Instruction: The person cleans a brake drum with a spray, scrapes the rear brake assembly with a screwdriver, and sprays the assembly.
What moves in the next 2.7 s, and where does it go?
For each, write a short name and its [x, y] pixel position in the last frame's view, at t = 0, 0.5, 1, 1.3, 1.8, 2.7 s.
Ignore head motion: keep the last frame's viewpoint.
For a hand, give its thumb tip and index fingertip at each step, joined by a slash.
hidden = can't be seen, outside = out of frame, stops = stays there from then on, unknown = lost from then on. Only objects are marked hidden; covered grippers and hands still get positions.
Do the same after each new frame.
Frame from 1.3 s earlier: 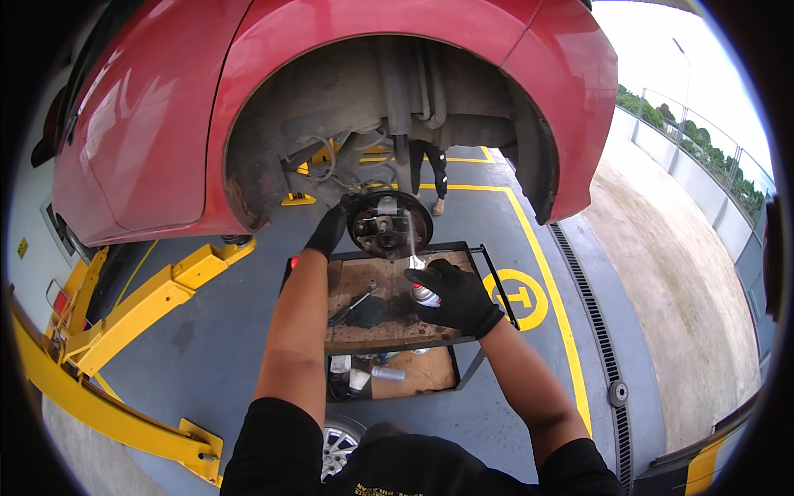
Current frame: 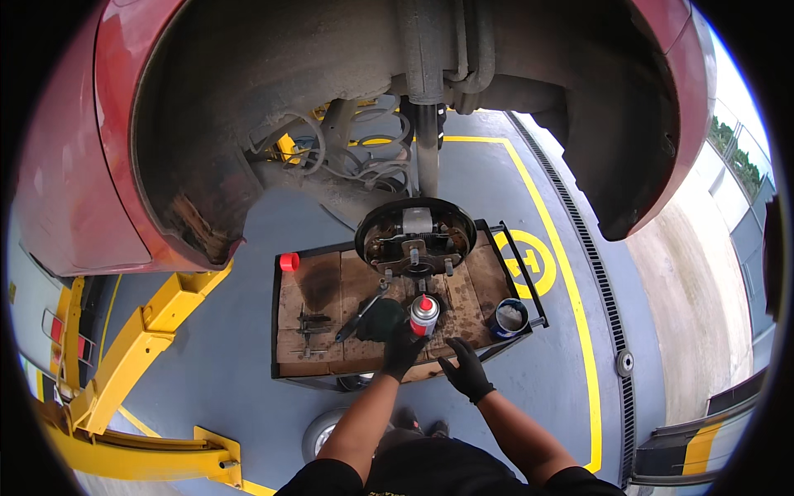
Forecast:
dark sandpaper sheet: hidden hidden [421, 283] [569, 312] [668, 348] [638, 361]
left hand: [427, 340]/[417, 322] [458, 349]/[459, 335] [427, 305]/[420, 300] [562, 320]/[562, 311] [669, 344]/[668, 339] [641, 358]/[635, 362]
right hand: [441, 362]/[449, 341] [506, 413]/[512, 405] [567, 405]/[571, 398] [621, 364]/[625, 356] [669, 358]/[670, 353] [614, 370]/[616, 372]

